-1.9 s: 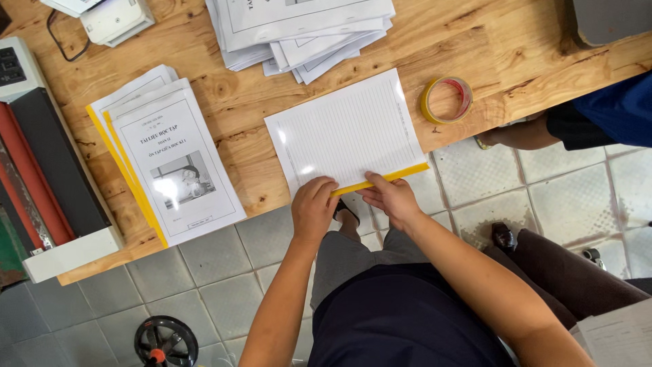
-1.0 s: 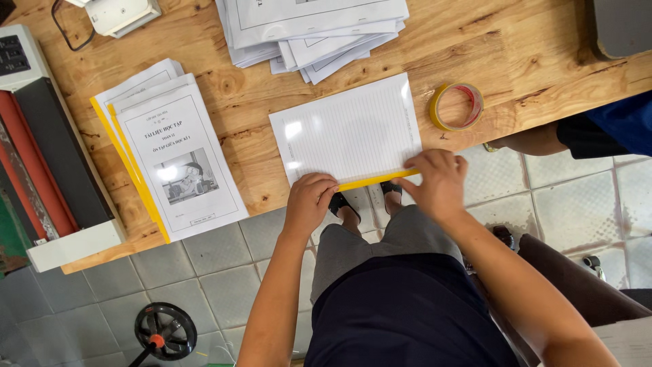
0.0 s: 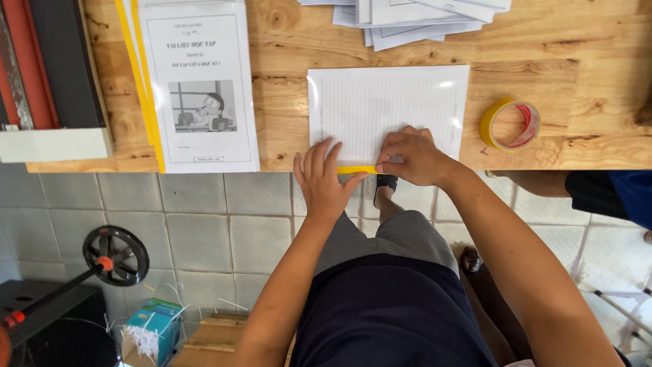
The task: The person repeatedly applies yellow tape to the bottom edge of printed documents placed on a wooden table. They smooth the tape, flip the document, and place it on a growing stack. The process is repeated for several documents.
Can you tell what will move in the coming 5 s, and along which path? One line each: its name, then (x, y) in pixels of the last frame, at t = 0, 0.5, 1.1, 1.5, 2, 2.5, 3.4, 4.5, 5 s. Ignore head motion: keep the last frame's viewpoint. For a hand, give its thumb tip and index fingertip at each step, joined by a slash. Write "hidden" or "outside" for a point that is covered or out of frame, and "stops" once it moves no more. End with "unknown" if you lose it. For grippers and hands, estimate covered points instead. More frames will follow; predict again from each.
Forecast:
white booklet with clear cover: (386, 118) (387, 118) (397, 115) (396, 110) (394, 111) (390, 113) (376, 117) (387, 120) (395, 143)
left hand: (367, 174)/(337, 145) (285, 176)/(258, 157) (376, 173)/(369, 167) (373, 166)/(367, 163) (372, 166)/(367, 163) (372, 166)/(367, 163) (317, 171)/(310, 168) (308, 162)/(285, 139) (377, 182)/(383, 166)
right hand: (379, 172)/(382, 170) (379, 172)/(382, 170) (449, 175)/(459, 157) (455, 164)/(461, 157) (463, 159)/(470, 147) (437, 187)/(447, 160) (327, 171)/(334, 164) (413, 201)/(429, 167) (460, 89)/(489, 42)

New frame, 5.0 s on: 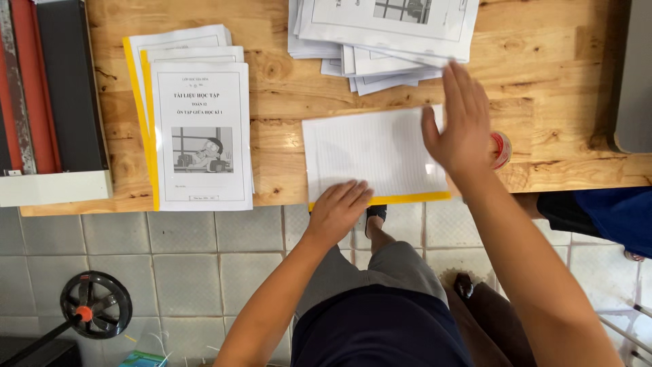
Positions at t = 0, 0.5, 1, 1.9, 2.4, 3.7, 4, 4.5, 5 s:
white booklet with clear cover: (377, 158) (202, 143) (191, 120) stops
white booklet with clear cover: (389, 15) (400, 30) (372, 154) (370, 146) (363, 135) stops
roll of yellow tape: (496, 150) (496, 150) (496, 150) (485, 145) (419, 211) (455, 203) (459, 245) (505, 188) (515, 187)
left hand: (363, 194)/(368, 179) (153, 157)/(158, 157) (342, 217)/(339, 196) (365, 200)/(362, 187) (402, 197)/(417, 177) (253, 198)/(256, 199) (239, 202)/(244, 202) (283, 197)/(284, 195) (301, 192)/(290, 180)
right hand: (428, 108)/(447, 70) (404, 88)/(405, 73) (398, 207)/(398, 180) (472, 165)/(477, 156) (445, 240)/(435, 226) (431, 212)/(433, 214) (480, 248)/(479, 246) (484, 198)/(506, 191) (495, 197)/(509, 199)

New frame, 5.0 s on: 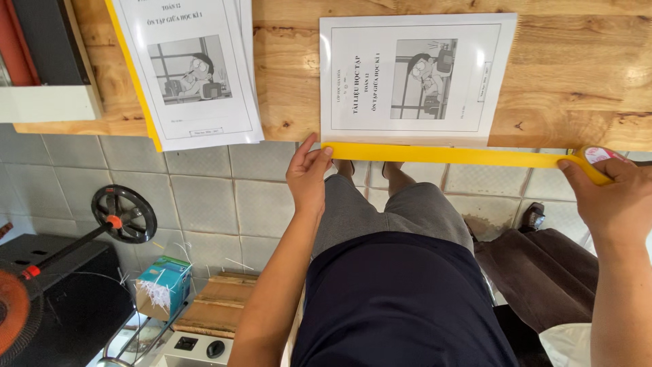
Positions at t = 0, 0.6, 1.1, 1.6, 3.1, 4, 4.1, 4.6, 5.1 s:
roll of yellow tape: (597, 166) (595, 165) (592, 166) (599, 166) (612, 160) (600, 160) (596, 159) (585, 158) (586, 156)
left hand: (328, 150)/(315, 133) (327, 145)/(321, 133) (327, 142)/(322, 133) (323, 139)/(324, 133) (408, 171)/(394, 133) (368, 167)/(360, 129) (368, 166)/(362, 129) (386, 152)/(371, 126) (501, 141)/(462, 67)
right hand: (571, 178)/(587, 182) (566, 176)/(586, 178) (564, 177)/(588, 175) (564, 173)/(584, 166) (574, 160)/(588, 164) (571, 155)/(589, 162) stops

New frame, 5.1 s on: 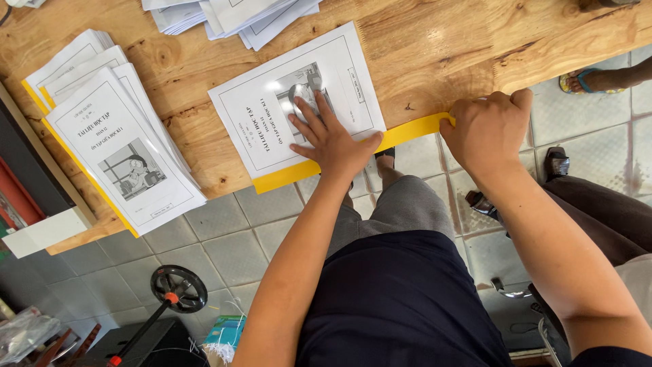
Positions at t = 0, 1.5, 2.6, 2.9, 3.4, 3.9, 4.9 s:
white booklet with clear cover: (297, 104) (297, 104) (293, 139) (233, 158) (304, 131) (295, 132) (295, 131)
roll of yellow tape: (461, 120) (442, 87) stops
left hand: (380, 137)/(314, 94) (351, 182)/(322, 147) (261, 217)/(257, 204) (206, 252)/(181, 250) (289, 201)/(281, 188) (280, 197)/(281, 195) (279, 195)/(280, 192)
right hand: (447, 121)/(464, 125) (398, 155)/(393, 122) (342, 199)/(336, 166) (277, 201)/(266, 189) (340, 171)/(338, 176) (288, 206)/(289, 187) (345, 173)/(336, 155)

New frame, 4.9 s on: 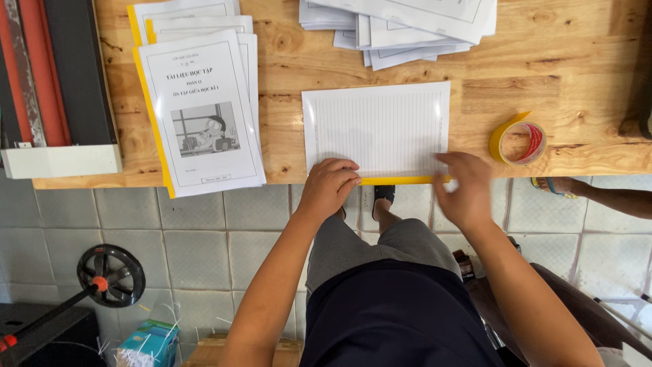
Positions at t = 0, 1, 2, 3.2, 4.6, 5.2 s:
left hand: (358, 181)/(357, 180) (294, 186)/(274, 176) (363, 175)/(360, 171) (360, 176)/(356, 173) (291, 171)/(282, 150) (294, 172)/(281, 151)
right hand: (432, 180)/(433, 162) (376, 180)/(378, 180) (447, 172)/(455, 168) (426, 193)/(438, 158) (324, 171)/(325, 165) (395, 199)/(402, 170)

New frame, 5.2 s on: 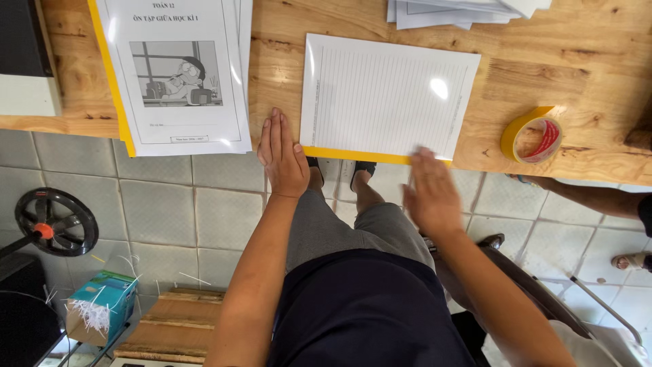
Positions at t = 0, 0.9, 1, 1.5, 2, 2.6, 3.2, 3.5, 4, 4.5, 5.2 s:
white booklet with clear cover: (387, 99) (228, 84) (190, 79) (196, 72) stops
white booklet with clear cover: hidden outside outside (400, 111) (401, 116) (403, 110) stops
roll of yellow tape: (532, 138) (532, 138) (532, 138) (532, 138) (532, 138) (426, 194) (414, 228) (442, 268) (519, 226) (538, 194) (553, 192)
left hand: (296, 143)/(282, 116) (156, 113)/(162, 123) (124, 92)/(127, 100) (359, 186)/(359, 164) (365, 174)/(364, 165) (426, 184)/(433, 169) (320, 185)/(321, 182) (276, 177)/(278, 175) (269, 170)/(270, 170) (303, 168)/(300, 164) (324, 157)/(317, 146)
right hand: (403, 185)/(417, 155) (452, 37)/outside (452, 72)/(461, 32) (422, 182)/(428, 149) (453, 185)/(460, 168) (463, 248)/(460, 231) (440, 229)/(442, 237) (490, 294)/(482, 300) (525, 228)/(533, 223) (529, 200)/(549, 201) (540, 192)/(557, 196)

